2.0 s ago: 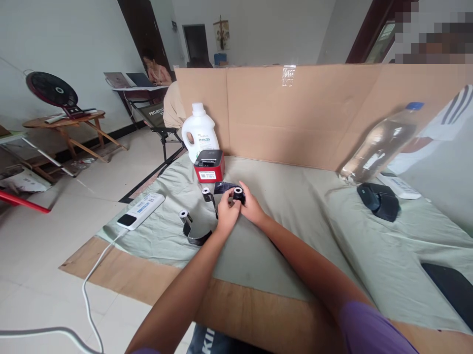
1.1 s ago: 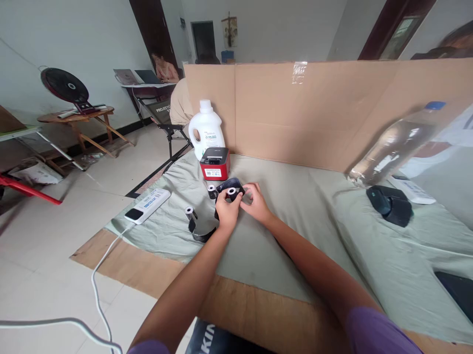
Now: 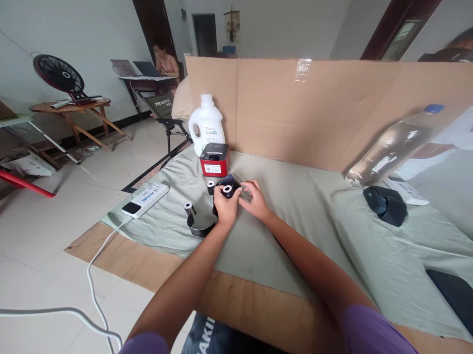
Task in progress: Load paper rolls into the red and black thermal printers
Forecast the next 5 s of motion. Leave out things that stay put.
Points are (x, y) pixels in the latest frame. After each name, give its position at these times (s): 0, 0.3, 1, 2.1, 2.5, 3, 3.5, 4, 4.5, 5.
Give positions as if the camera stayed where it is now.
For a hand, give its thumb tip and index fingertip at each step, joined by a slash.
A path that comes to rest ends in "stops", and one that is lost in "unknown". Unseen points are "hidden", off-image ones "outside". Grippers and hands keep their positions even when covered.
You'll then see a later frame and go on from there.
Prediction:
black thermal printer: (385, 205) (385, 205) (385, 205) (385, 205) (385, 205) (385, 205) (386, 201) (363, 195) (279, 213) (286, 214)
black paper roll with white core: (228, 191) (228, 190) (236, 186) (239, 192) (233, 188) (233, 192) stops
left hand: (239, 188)/(228, 189) (240, 188)/(228, 189) (239, 189)/(230, 178) (242, 194)/(239, 188) (236, 191)/(231, 183) (236, 196)/(231, 185) (234, 197)/(225, 184) (235, 196)/(226, 182) (263, 211)/(266, 204) (268, 213)/(276, 203)
right hand: (240, 198)/(240, 185) (240, 198)/(240, 184) (252, 188)/(254, 181) (254, 188)/(256, 181) (254, 187)/(256, 181) (295, 187)/(298, 180) (375, 202)/(405, 197) (352, 199)/(391, 186) (272, 221)/(297, 200) (273, 220)/(299, 203)

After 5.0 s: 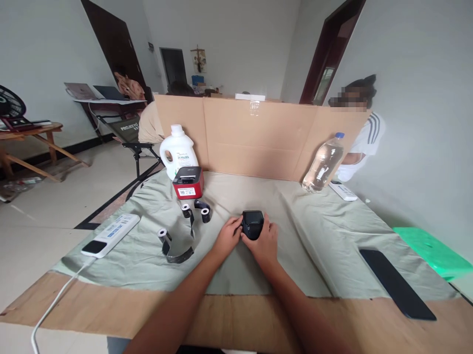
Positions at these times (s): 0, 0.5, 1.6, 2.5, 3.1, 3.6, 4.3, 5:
black paper roll with white core: hidden hidden hidden hidden hidden (244, 211) (210, 223) (163, 214)
left hand: (240, 226)/(246, 216) (238, 228)/(245, 220) (236, 229)/(243, 224) (243, 212)/(245, 205) (250, 221)/(253, 219) (242, 212)/(239, 211) (218, 231)/(208, 229) (172, 216)/(162, 219)
right hand: (245, 231)/(264, 213) (261, 223)/(264, 213) (260, 220)/(263, 211) (265, 220)/(264, 215) stops

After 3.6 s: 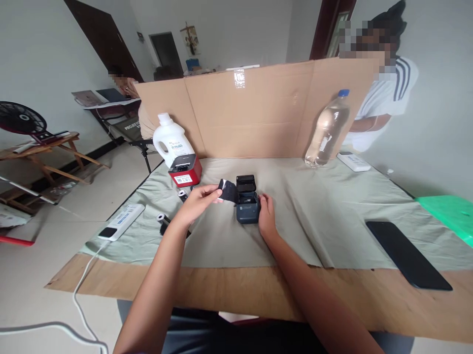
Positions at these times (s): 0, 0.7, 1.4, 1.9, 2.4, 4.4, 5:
black paper roll with long tail: (162, 219) (162, 219) (162, 219) (162, 220) (161, 221) (248, 209) hidden
black paper roll with white core: (227, 190) (193, 204) (152, 200) (171, 204) (172, 208) stops
left hand: (224, 191)/(226, 191) (203, 212)/(196, 210) (162, 201)/(155, 205) (176, 208)/(169, 204) (163, 221)/(164, 216) (242, 204)/(235, 201) (250, 224)/(238, 201)
right hand: (264, 197)/(261, 195) (263, 197)/(261, 195) (261, 197)/(260, 194) (261, 197)/(260, 195) (260, 197)/(259, 195) (265, 194)/(263, 191) (248, 178)/(247, 176)

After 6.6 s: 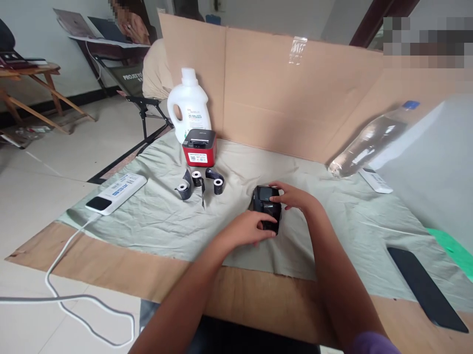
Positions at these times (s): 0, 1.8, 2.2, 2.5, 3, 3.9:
black thermal printer: (267, 206) (354, 194) stops
red thermal printer with black lid: (200, 148) (200, 148) (200, 148) (200, 148) (201, 148) (280, 182)
left hand: (273, 231)/(275, 223) (335, 190)/(333, 189) (197, 135)/(201, 133) (181, 145)/(182, 144) (187, 145)/(189, 143) (271, 193)/(270, 174)
right hand: (270, 199)/(268, 188) (373, 184)/(369, 186) (296, 166)/(296, 157) (232, 155)/(230, 148) unknown

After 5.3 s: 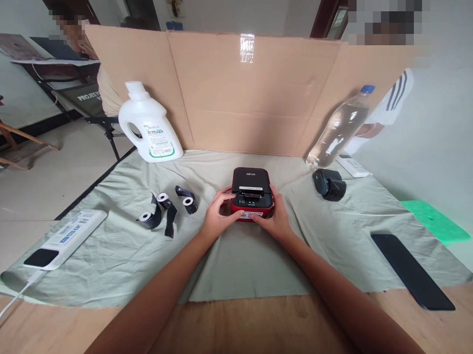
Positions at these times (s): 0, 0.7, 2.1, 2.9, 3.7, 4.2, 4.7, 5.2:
red thermal printer with black lid: (251, 195) (251, 197) (244, 201) (236, 202) (229, 203) (243, 203) stops
black paper roll with white core: (163, 201) (163, 201) (163, 201) hidden (164, 194) (188, 187) (239, 165) (226, 182)
small coreless black paper roll: hidden hidden hidden (126, 224) (121, 234) stops
right hand: (250, 214)/(270, 184) (253, 214)/(271, 182) (253, 189)/(249, 190) (127, 222)/(114, 216) (163, 200)/(163, 198) (190, 193)/(197, 182) (245, 168)/(244, 172) (234, 184)/(234, 182)

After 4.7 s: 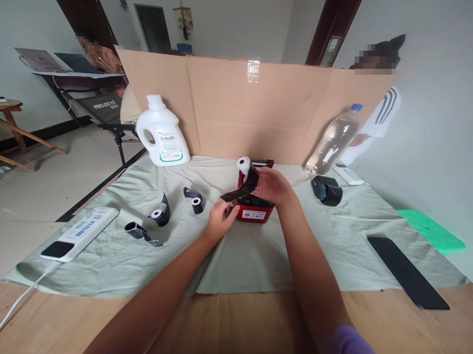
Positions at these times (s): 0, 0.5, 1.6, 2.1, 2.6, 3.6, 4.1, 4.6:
red thermal printer with black lid: (255, 204) (255, 204) (255, 204) (255, 204) (255, 204) (255, 204) (254, 194) (258, 195)
black paper roll with white core: (246, 168) (234, 183) (243, 189) (253, 170) (248, 185) (252, 184) hidden hidden
left hand: (236, 207)/(237, 202) (220, 180)/(230, 177) (247, 197)/(236, 173) (258, 201)/(247, 175) (276, 251)/(274, 246) (272, 249)/(273, 246) (256, 219)/(266, 214) (252, 214)/(260, 214)
right hand: (252, 170)/(251, 174) (243, 184)/(242, 182) (246, 204)/(236, 179) (256, 166)/(252, 169) (249, 187)/(253, 182) (249, 179)/(257, 183) (264, 175)/(264, 183) (269, 162)/(272, 164)

